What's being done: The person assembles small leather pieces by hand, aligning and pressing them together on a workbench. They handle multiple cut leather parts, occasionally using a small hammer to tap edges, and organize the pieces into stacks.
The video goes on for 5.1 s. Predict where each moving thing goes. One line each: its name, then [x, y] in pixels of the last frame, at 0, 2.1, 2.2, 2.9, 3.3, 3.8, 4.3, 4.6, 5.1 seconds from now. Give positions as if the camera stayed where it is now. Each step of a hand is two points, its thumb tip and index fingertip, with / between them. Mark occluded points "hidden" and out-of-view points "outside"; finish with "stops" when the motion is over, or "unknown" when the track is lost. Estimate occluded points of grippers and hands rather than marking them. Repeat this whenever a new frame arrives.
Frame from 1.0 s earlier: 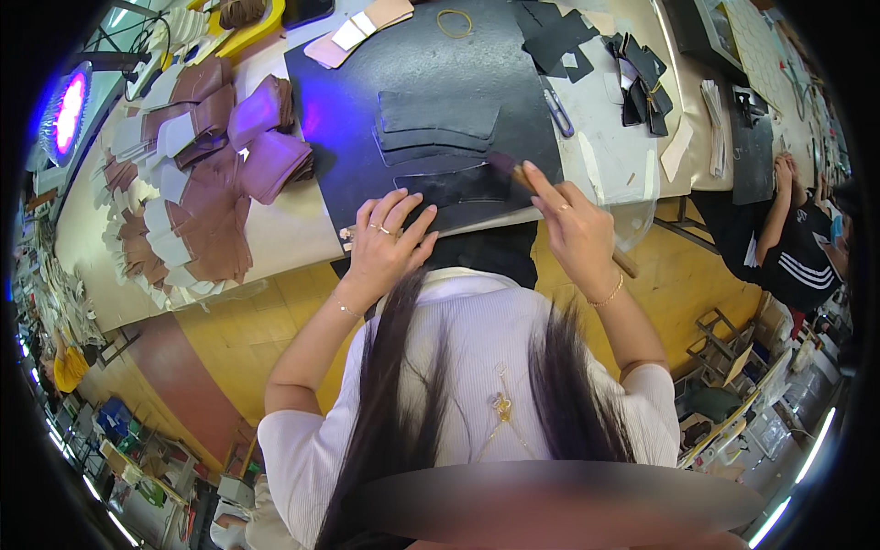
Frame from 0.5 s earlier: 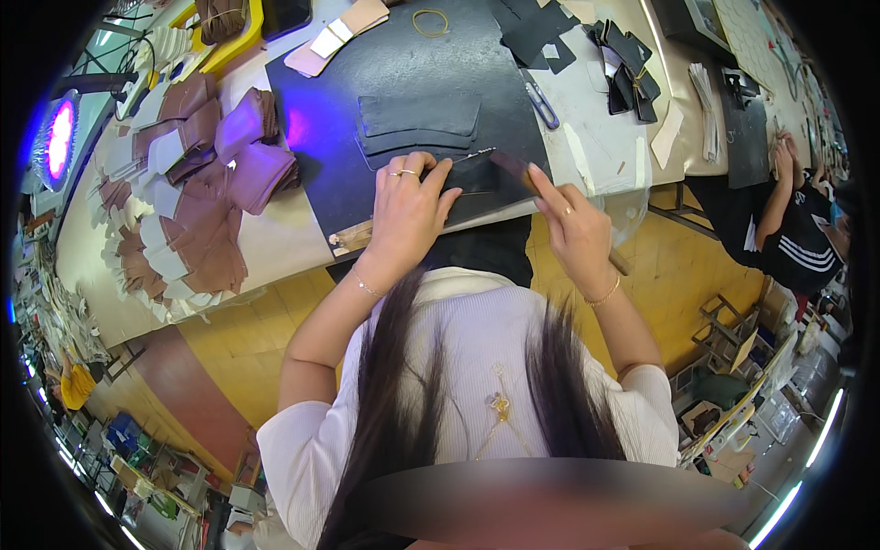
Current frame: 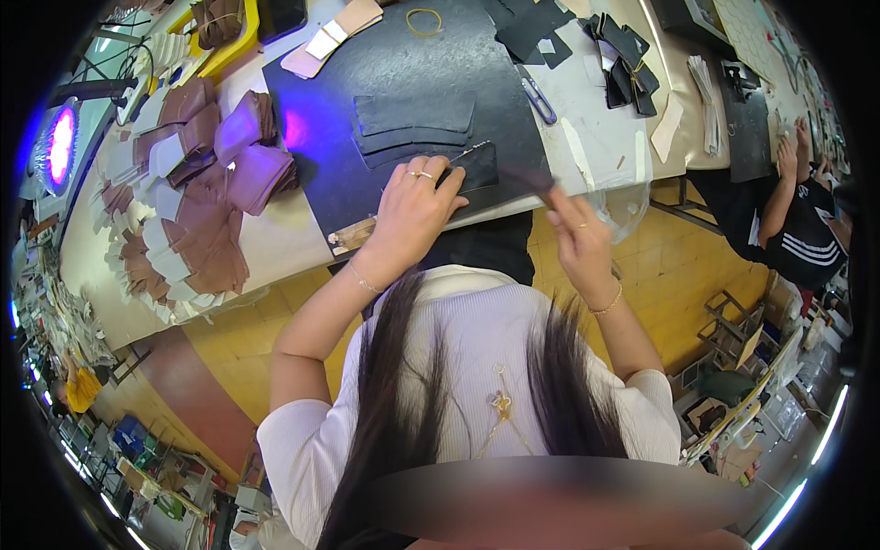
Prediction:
wooden-handled hammer: [553, 203] [461, 215] [461, 210] [476, 212] [501, 194] [523, 186] [548, 122] [544, 124] [521, 93]
black leather piece: [447, 173] [436, 192] [436, 192] [436, 192] [428, 192] [428, 189] [406, 76] [417, 82] [417, 82]
left hand: [461, 200]/[459, 173] [323, 216]/[327, 200] [344, 218]/[344, 205] [376, 209]/[365, 193] [418, 206]/[397, 174] [423, 205]/[410, 179] [397, 76]/[378, 42] [416, 141]/[413, 90] [399, 161]/[405, 116]
right hand: [548, 213]/[547, 179] [456, 226]/[412, 207] [454, 219]/[412, 196] [478, 212]/[432, 193] [497, 196]/[472, 165] [523, 189]/[505, 152] [544, 133]/[543, 94] [541, 135]/[540, 96] [511, 98]/[496, 65]

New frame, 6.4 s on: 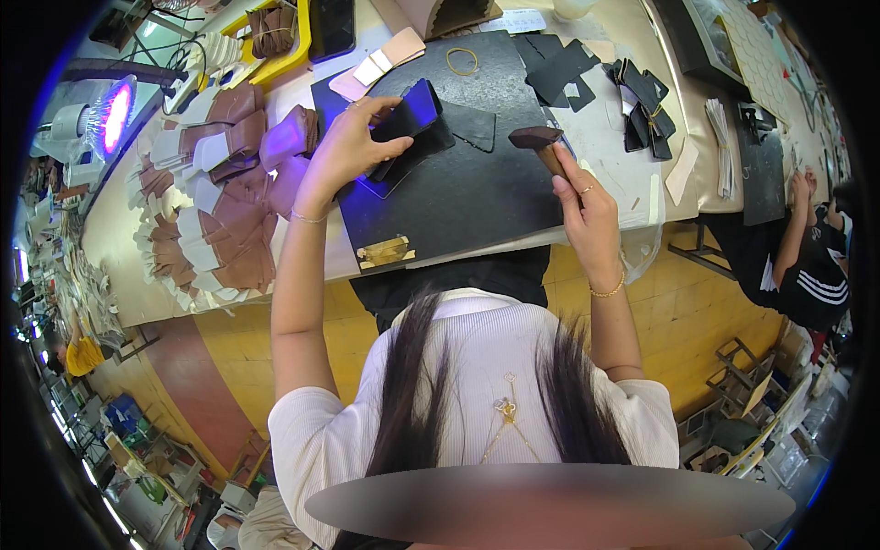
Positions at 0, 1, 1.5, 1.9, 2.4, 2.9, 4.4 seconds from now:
wooden-handled hammer: [558, 170] [554, 176] [564, 224] [551, 217] [551, 188] [544, 187] [522, 245]
black leather piece: [403, 118] [406, 120] [469, 193] [462, 192] [461, 190] [462, 186] [451, 202]
left hand: [408, 143]/[397, 99] [416, 147]/[402, 106] [477, 214]/[473, 172] [478, 210]/[471, 170] [482, 207]/[469, 172] [484, 202]/[469, 171] [422, 218]/[423, 205]
right hand: [555, 177]/[555, 144] [552, 181]/[553, 149] [556, 223]/[550, 191] [544, 219]/[538, 186] [541, 199]/[539, 159] [535, 200]/[528, 162] [514, 246]/[495, 215]

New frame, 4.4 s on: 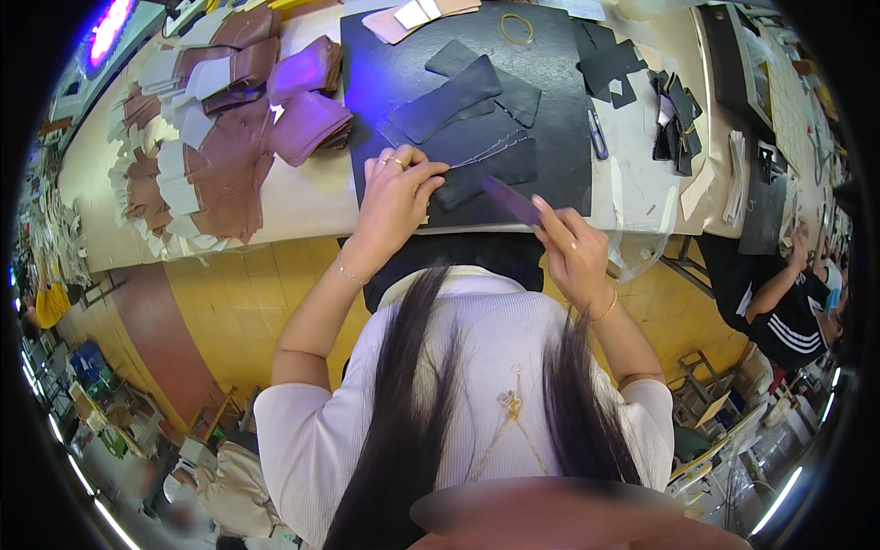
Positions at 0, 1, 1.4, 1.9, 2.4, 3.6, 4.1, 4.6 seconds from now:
wooden-handled hammer: [545, 231] [483, 232] [482, 199] [549, 166] [568, 182] [508, 181] [481, 188] [516, 168]
black leather piece: [480, 172] [471, 174] [470, 168] [469, 178] [467, 165] [461, 170] stops
left hand: [438, 182]/[442, 168] [403, 213]/[396, 205] [455, 254]/[460, 228] [457, 225]/[449, 188] [454, 216]/[459, 186] [453, 216]/[460, 185] [454, 222]/[456, 191] [455, 215]/[462, 183]
right hand: [533, 229]/[525, 195] [479, 229]/[447, 202] [477, 205]/[442, 175] [546, 178]/[540, 138] [568, 187]/[561, 153] [496, 188]/[471, 151] [465, 191]/[433, 160] [514, 184]/[496, 145]

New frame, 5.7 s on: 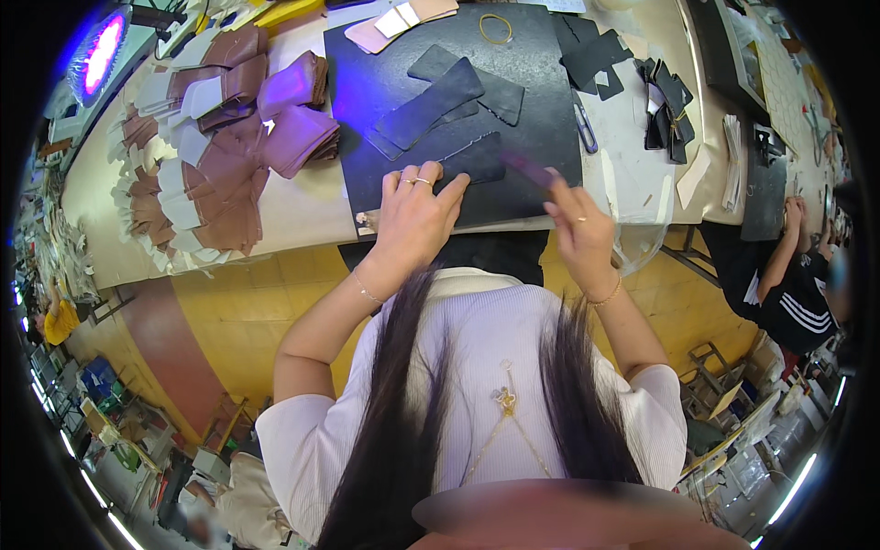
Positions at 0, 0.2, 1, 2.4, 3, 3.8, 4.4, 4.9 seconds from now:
wooden-handled hammer: [557, 197] [552, 207] [599, 175] [554, 178] [539, 192] [534, 158] [527, 162] [500, 177]
black leather piece: [454, 166] [454, 165] [512, 22] [493, 37] stops
black leather piece: [430, 104] [430, 104] [496, 76] [499, 84] stops
black leather piece: [422, 132] [422, 132] hidden [446, 166] [443, 167] [445, 167] [437, 173] [438, 172]
left hand: [455, 200]/[465, 176] [453, 197]/[451, 161] [500, 46]/[490, 48] [440, 194]/[430, 156] [442, 193]/[433, 156] [445, 193]/[437, 156] [464, 226]/[447, 182] [467, 230]/[452, 181]
right hand: [542, 201]/[538, 165] [542, 210]/[536, 177] [591, 181]/[601, 152] [549, 186]/[546, 151] [540, 193]/[535, 156] [538, 158]/[525, 120] [524, 164]/[502, 125] [501, 178]/[473, 145]

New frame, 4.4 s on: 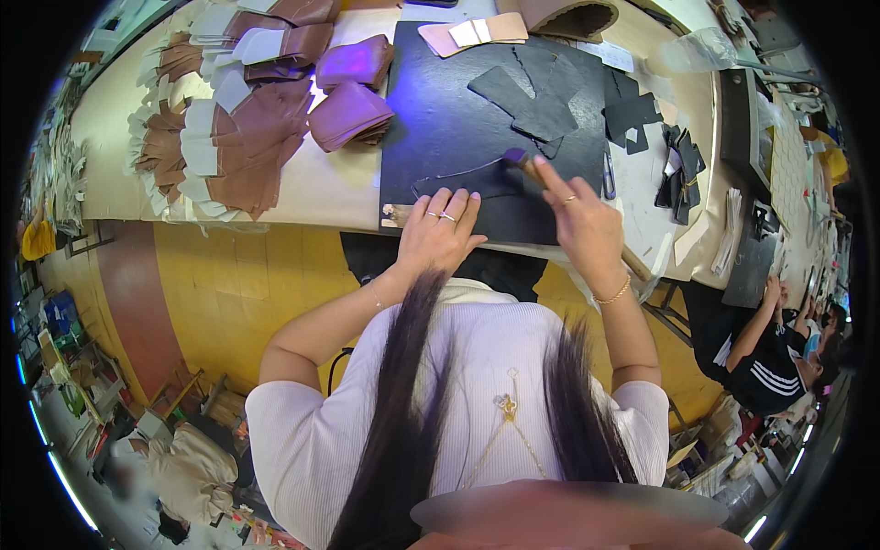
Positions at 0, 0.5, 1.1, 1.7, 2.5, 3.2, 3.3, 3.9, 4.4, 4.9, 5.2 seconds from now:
wooden-handled hammer: [555, 194] [532, 202] [507, 199] [503, 168] [557, 239] [507, 238] [504, 245] [494, 216] [499, 239] [556, 218] [598, 210]
left hand: [478, 241]/[474, 196] [479, 245]/[478, 196] [475, 236]/[478, 197] [460, 223]/[474, 195] [455, 194]/[476, 187] [458, 188]/[480, 179] [458, 191]/[480, 180] [458, 191]/[481, 182] [456, 191]/[480, 181] [463, 192]/[481, 150] [470, 200]/[462, 173]
right hand: [551, 195]/[543, 155] [529, 203]/[514, 166] [492, 206]/[466, 171] [503, 188]/[479, 149] [540, 236]/[536, 206] [495, 239]/[466, 214] [493, 242]/[461, 219] [483, 222]/[441, 196] [498, 243]/[472, 218] [554, 224]/[556, 190] [596, 221]/[610, 197]

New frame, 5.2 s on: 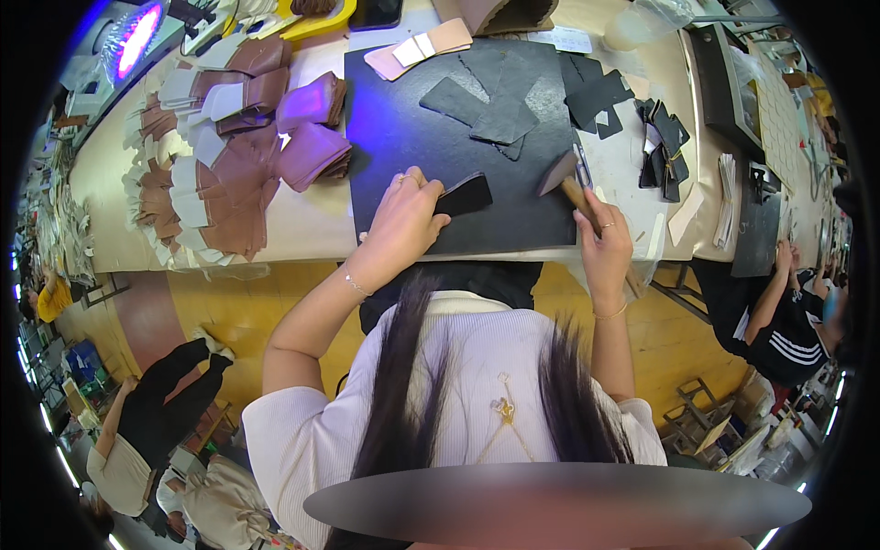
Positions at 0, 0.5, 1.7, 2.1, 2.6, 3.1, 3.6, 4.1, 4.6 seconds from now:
wooden-handled hammer: [580, 202] [582, 220] stops
black leather piece: [462, 109] [462, 109] [452, 130] [442, 146] [459, 92] hidden hidden hidden hidden
black leather piece: [500, 74] [500, 74] [447, 121] [439, 141] [459, 83] hidden hidden hidden hidden
black leather piece: [503, 120] [503, 120] [452, 125] [442, 143] [456, 93] hidden hidden hidden hidden
black leather piece: [451, 199] [431, 160] [385, 171] [376, 179] [394, 160] [432, 148] [419, 159] [435, 141] [396, 165]
left hand: [444, 215]/[433, 189] [431, 143]/[437, 133] [368, 153]/[392, 150] [356, 164]/[376, 159] [372, 147]/[395, 134] [429, 167]/[425, 142] [427, 166]/[429, 149] [422, 154]/[419, 131] [402, 145]/[426, 144]
right hand: [578, 214]/[588, 188] [534, 133]/[551, 122] [491, 134]/[494, 117] [476, 156]/[476, 129] [466, 132]/[473, 107] [507, 126]/[518, 85] [497, 127]/[485, 97] [462, 159]/[466, 137] [427, 242]/[432, 212]

